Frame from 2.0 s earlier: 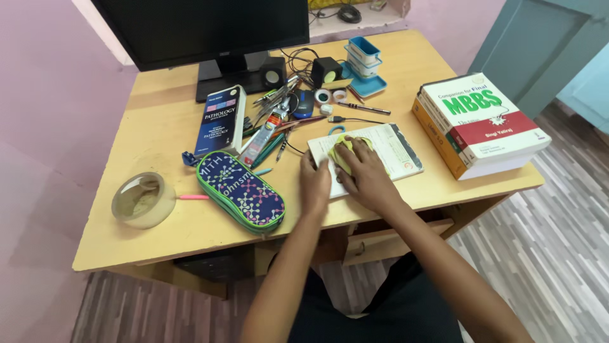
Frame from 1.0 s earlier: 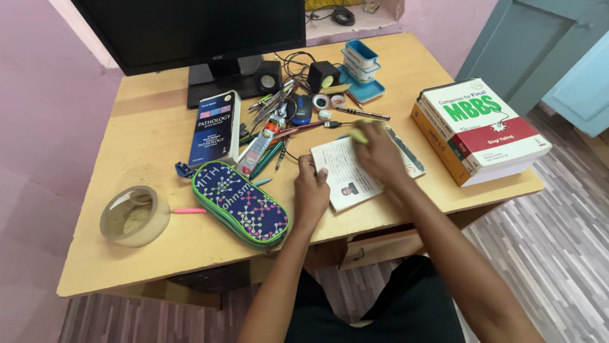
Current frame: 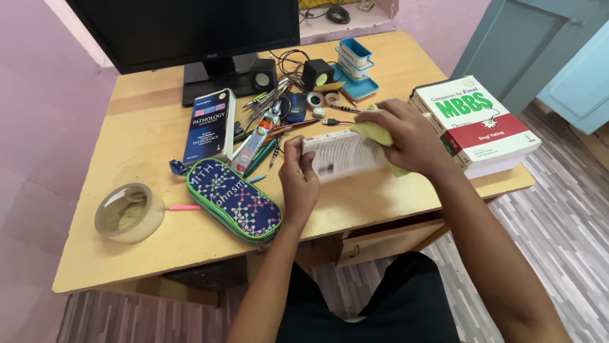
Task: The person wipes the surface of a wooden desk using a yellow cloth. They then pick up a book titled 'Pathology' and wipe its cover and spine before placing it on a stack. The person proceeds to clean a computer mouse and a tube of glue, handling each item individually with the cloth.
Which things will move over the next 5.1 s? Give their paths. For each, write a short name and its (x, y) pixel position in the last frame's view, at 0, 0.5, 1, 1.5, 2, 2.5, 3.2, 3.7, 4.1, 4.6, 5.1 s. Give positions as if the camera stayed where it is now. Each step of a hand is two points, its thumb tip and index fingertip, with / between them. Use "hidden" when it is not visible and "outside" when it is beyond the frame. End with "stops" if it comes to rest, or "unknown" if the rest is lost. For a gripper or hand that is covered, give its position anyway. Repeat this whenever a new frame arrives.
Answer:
yellow cloth: (381, 136) (376, 170) (312, 148) (376, 132) (356, 149) (314, 157) (392, 149) (383, 165) (404, 159) stops
white paperback with red and green cover picture: (350, 155) (350, 159) (355, 158) (351, 161) (355, 162) (359, 159) (354, 153) (314, 123) (369, 104) (490, 100) (486, 111)
left hand: (307, 154)/(308, 140) (306, 187)/(315, 173) (310, 179)/(285, 149) (311, 181)/(294, 156) (309, 181)/(290, 157) (304, 180)/(291, 156) (335, 166)/(307, 148) (272, 121)/(256, 107) (315, 98)/(306, 88) (465, 120)/(459, 118) (465, 123)/(444, 115)
right hand: (382, 141)/(360, 120) (369, 170)/(359, 142) (314, 166)/(308, 141) (374, 143)/(378, 116) (354, 164)/(353, 134) (320, 170)/(305, 143) (391, 151)/(392, 123) (360, 156)/(367, 128) (463, 98)/(427, 99) (543, 108)/(543, 98) (533, 126)/(545, 118)

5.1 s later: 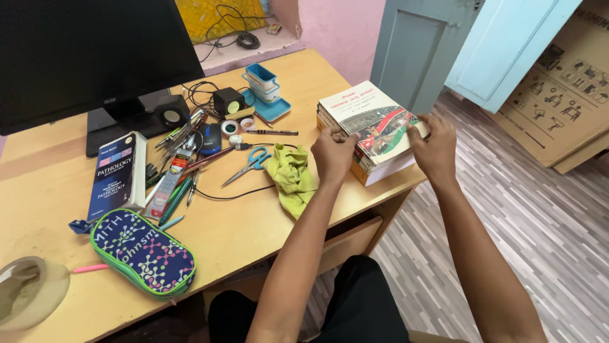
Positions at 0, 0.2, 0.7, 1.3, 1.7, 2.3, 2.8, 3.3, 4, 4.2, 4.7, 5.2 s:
yellow cloth: (292, 176) (292, 176) (292, 176) (275, 188) (253, 192) (204, 201) (189, 209) (206, 212) (214, 201) (222, 199) (190, 196) (224, 194)
left hand: (358, 134)/(341, 129) (357, 135)/(344, 130) (355, 135)/(348, 137) (303, 152)/(301, 145) (245, 177)/(242, 168) (230, 184)/(218, 173) (188, 183)/(192, 184) (209, 182)/(187, 184) (244, 186)/(229, 174) (245, 187)/(238, 181) (207, 186)/(187, 177) (239, 189)/(228, 174)
right hand: (411, 127)/(419, 118) (411, 128)/(419, 118) (408, 130)/(413, 121) (311, 162)/(310, 142) (270, 186)/(274, 153) (247, 175)/(238, 153) (254, 165)/(252, 162) (257, 181)/(253, 182) (255, 179)/(248, 168) (256, 172)/(250, 163) (237, 210)/(217, 182) (268, 180)/(261, 156)

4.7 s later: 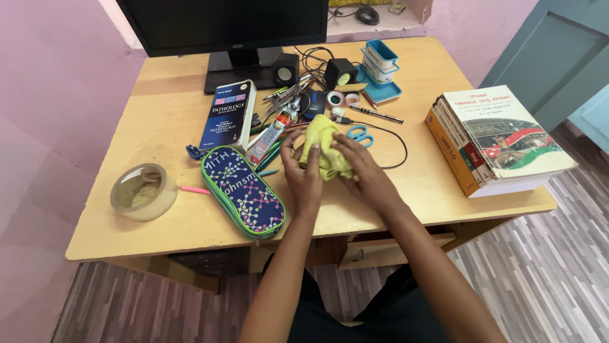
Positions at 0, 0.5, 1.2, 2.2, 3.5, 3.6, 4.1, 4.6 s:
yellow cloth: (326, 150) (361, 157) (356, 154) (229, 111) (340, 97) (362, 117) (345, 179) (358, 162)
blue Pathology book: (228, 116) (228, 116) (228, 116) (218, 105) (316, 129) (339, 148) (368, 169) (358, 179)
left hand: (318, 146)/(300, 132) (349, 158)/(343, 141) (341, 156)/(337, 144) (212, 127)/(193, 126) (301, 123)/(292, 120) (325, 138)/(317, 134) (319, 145)/(323, 157) (335, 197)/(298, 180)
right hand: (337, 178)/(332, 145) (376, 159)/(378, 133) (354, 156)/(361, 136) (241, 128)/(238, 93) (340, 112)/(345, 85) (366, 133)/(368, 106) (343, 206)/(337, 179) (345, 185)/(344, 163)

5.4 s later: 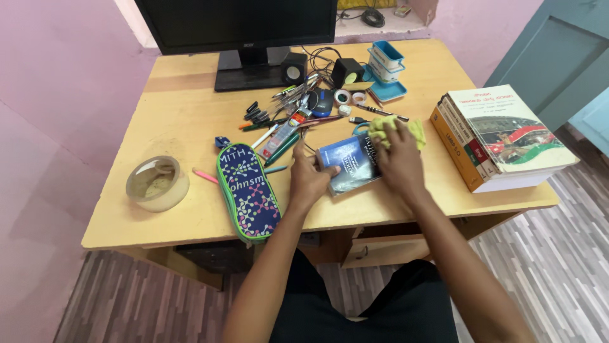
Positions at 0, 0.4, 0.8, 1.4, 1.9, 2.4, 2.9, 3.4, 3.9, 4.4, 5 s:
yellow cloth: (395, 133) (363, 136) (353, 161) (351, 162) (339, 146) (362, 134) (373, 136) (412, 129) (343, 149) (411, 143) (418, 171)
blue Pathology book: (364, 159) (363, 158) (367, 155) (364, 152) (369, 153) (365, 155) (370, 155) (367, 156) (375, 154) (370, 149) (368, 168)
left hand: (337, 168)/(307, 144) (332, 165)/(305, 136) (329, 162)/(309, 138) (327, 160)/(306, 138) (328, 162)/(308, 138) (332, 164)/(308, 129) (331, 169)/(312, 126) (331, 168)/(304, 127) (332, 168)/(304, 124) (326, 168)/(326, 132) (321, 182)/(339, 168)
right hand: (373, 143)/(381, 122) (356, 153)/(351, 127) (345, 188)/(343, 160) (350, 191)/(344, 161) (335, 163)/(332, 138) (353, 154)/(347, 130) (354, 155)/(355, 135) (399, 138)/(399, 121) (336, 165)/(334, 141) (419, 155)/(410, 131) (415, 189)/(411, 161)

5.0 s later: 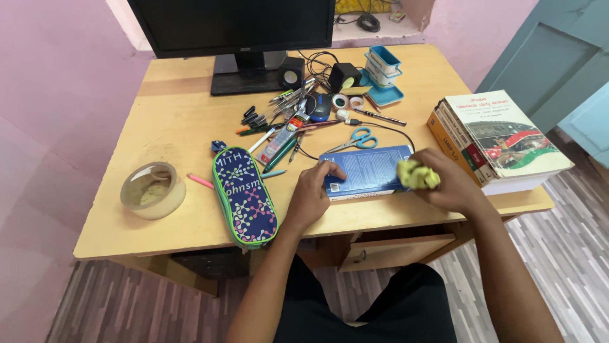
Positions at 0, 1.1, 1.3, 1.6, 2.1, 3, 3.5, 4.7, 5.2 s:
yellow cloth: (417, 175) (346, 157) (404, 150) (357, 159) (404, 155) (438, 154) (351, 154) (426, 155) (465, 156)
blue Pathology book: (367, 172) (372, 173) (366, 176) (375, 173) (365, 177) (379, 162) stops
left hand: (320, 187)/(338, 172) (312, 163)/(314, 156) (315, 163)/(316, 160) (315, 167)/(318, 157) (342, 178)/(320, 161) (348, 173)/(344, 153) (335, 174)/(333, 154) (351, 173)/(348, 141) (403, 159)/(402, 140)
right hand: (414, 193)/(410, 165) (332, 169)/(333, 149) (387, 153)/(393, 142) (339, 177)/(341, 156) (403, 162)/(410, 144) (441, 156)/(450, 138) (331, 187)/(325, 159) (444, 150)/(451, 138) (486, 151)/(493, 140)

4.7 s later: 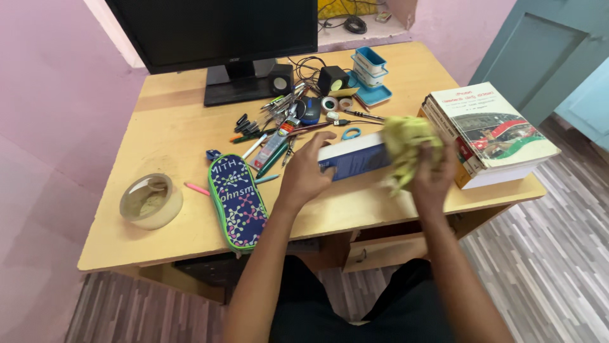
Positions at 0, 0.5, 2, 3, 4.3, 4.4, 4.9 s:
yellow cloth: (409, 148) (448, 146) (418, 128) (342, 152) (426, 146) (431, 147) (459, 129)
blue Pathology book: (362, 156) (362, 155) (341, 143) (385, 162) (382, 167) (384, 165) (385, 153)
left hand: (338, 170)/(333, 139) (388, 153)/(386, 135) (336, 146)/(319, 126) (337, 172)/(324, 157) (362, 174)/(346, 153) (384, 171)/(371, 150) (385, 160)/(370, 137)
right hand: (426, 141)/(431, 129) (467, 140)/(474, 129) (437, 117)/(444, 105) (312, 155)/(313, 144) (433, 139)/(436, 131) (445, 139)/(438, 134) (482, 122)/(472, 118)

